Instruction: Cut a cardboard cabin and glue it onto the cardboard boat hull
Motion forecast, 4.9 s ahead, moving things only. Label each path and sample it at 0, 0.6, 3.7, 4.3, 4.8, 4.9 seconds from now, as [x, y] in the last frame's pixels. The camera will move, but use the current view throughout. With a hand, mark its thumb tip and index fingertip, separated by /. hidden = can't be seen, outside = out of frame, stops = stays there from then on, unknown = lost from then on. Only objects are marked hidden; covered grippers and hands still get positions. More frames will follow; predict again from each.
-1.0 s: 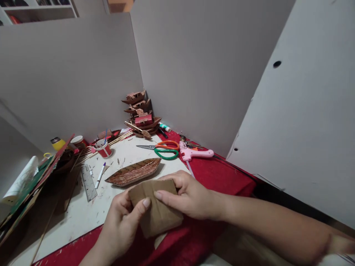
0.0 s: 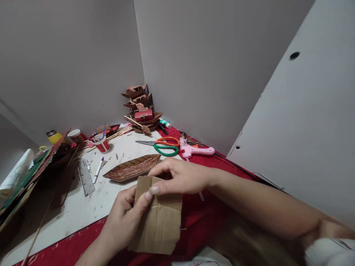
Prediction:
brown cardboard piece: [158, 216] [148, 209] [162, 197] [125, 159] [140, 185] [146, 190]
left hand: [154, 192]/[158, 199] [147, 183]/[143, 201] unknown
right hand: [151, 188]/[147, 189] [151, 184]/[155, 191] [146, 168]/[136, 175] [146, 141]/[138, 141] [153, 154]/[159, 161] [153, 159]/[160, 165]

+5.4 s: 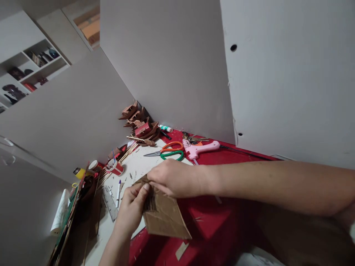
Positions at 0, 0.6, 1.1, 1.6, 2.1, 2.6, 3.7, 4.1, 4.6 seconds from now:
brown cardboard piece: [162, 208] [158, 207] [153, 189] [157, 186] [160, 202] [163, 203] [176, 221] [175, 220] [171, 215]
left hand: [151, 184]/[153, 198] [138, 183]/[146, 186] [143, 182]/[147, 177] [149, 185]/[151, 185] [142, 188]/[143, 191] [146, 183]/[151, 182] [162, 191]/[163, 202] [164, 190]/[166, 194] [161, 191]/[165, 202]
right hand: [154, 185]/[155, 186] [149, 180]/[156, 182] [151, 173]/[154, 176] [156, 178]/[157, 183] [169, 164]/[155, 151] [156, 180]/[160, 182] [165, 190]/[163, 192] [163, 188]/[162, 191] [164, 184]/[164, 188]

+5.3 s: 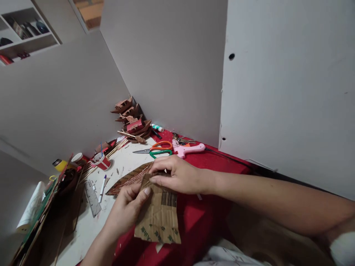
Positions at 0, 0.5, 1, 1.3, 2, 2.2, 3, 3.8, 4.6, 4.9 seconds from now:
brown cardboard piece: [159, 208] [160, 213] [156, 211] [154, 213] [159, 221] [156, 220] [155, 207] [159, 203] [159, 216] [153, 182]
left hand: [153, 190]/[154, 200] [152, 189]/[153, 196] [150, 187]/[150, 196] [148, 189]/[149, 193] [147, 189]/[151, 186] [141, 186]/[145, 183] [142, 190]/[148, 188] [148, 188]/[154, 185] [155, 193]/[149, 209] [135, 182]/[140, 174]
right hand: [152, 181]/[148, 181] [155, 187]/[150, 188] [155, 188]/[151, 192] [154, 180]/[154, 186] [149, 187]/[152, 188] [149, 190]/[156, 193] [152, 194]/[160, 193] [151, 189]/[153, 187] [158, 187]/[150, 191] [160, 162]/[156, 163]

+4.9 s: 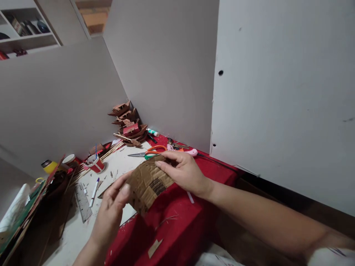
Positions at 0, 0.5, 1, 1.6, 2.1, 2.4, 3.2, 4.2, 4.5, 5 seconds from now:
brown cardboard piece: [149, 183] [144, 193] [157, 209] [152, 203] [154, 203] [155, 209] [133, 197] [139, 206] [150, 213] [159, 222]
left hand: [131, 183]/[136, 175] [134, 181]/[136, 181] [147, 202]/[154, 193] [146, 189]/[148, 191] [148, 193]/[149, 202] [148, 193]/[152, 192] [130, 201]/[129, 180] [131, 196]/[128, 179] [145, 205]/[141, 197] [161, 211]/[159, 211]
right hand: [156, 164]/[152, 165] [155, 177]/[148, 174] [155, 197]/[149, 201] [150, 189]/[147, 191] [154, 188]/[167, 195] [154, 186]/[164, 191] [180, 173]/[171, 171] [163, 218]/[157, 220] [168, 182]/[163, 175] [154, 193]/[152, 195]

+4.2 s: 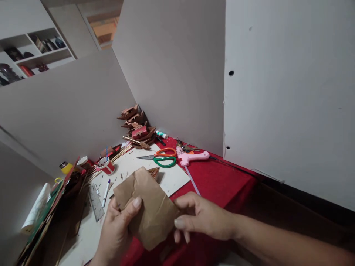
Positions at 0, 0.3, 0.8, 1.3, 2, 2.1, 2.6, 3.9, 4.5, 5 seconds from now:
brown cardboard piece: [149, 208] [161, 216] [170, 225] [171, 226] [155, 204] [152, 199] [155, 197] [139, 216] [141, 218] [145, 222]
left hand: [141, 198]/[137, 181] [155, 208]/[151, 199] [171, 214]/[169, 215] [171, 215]/[171, 222] [153, 197]/[155, 188] [154, 200]/[157, 192] [153, 217]/[165, 199] [118, 186]/[138, 177] [123, 186]/[148, 183] [128, 187]/[151, 186]
right hand: [174, 221]/[167, 223] [177, 185]/[173, 178] [163, 196]/[162, 198] [163, 195]/[164, 200] [166, 196]/[169, 204] [164, 191]/[172, 202] [170, 198]/[183, 217] [166, 237]/[168, 243] [163, 242]/[171, 246] [167, 251]/[168, 250]

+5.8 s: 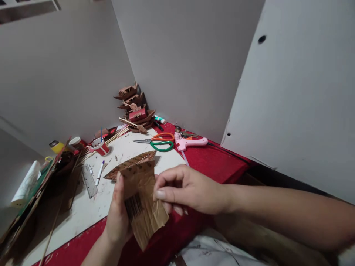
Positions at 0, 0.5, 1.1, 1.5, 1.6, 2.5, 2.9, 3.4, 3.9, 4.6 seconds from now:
brown cardboard piece: [142, 202] [153, 211] [153, 212] [152, 213] [153, 213] [155, 220] [154, 220] [154, 216] [155, 217] [144, 205]
left hand: [126, 173]/[141, 166] [148, 185]/[151, 165] [144, 184]/[152, 164] [146, 183]/[153, 164] [147, 184]/[153, 164] [139, 181]/[160, 185] [139, 181]/[158, 190] [143, 182]/[156, 188] [141, 184]/[157, 191] [119, 177]/[142, 169]
right hand: [152, 193]/[157, 201] [146, 184]/[159, 200] [151, 189]/[159, 200] [150, 187]/[159, 198] [150, 187]/[159, 196] [145, 187]/[150, 192] [142, 184]/[152, 198] [145, 183]/[152, 196] [145, 184]/[151, 193] [148, 182]/[149, 194]

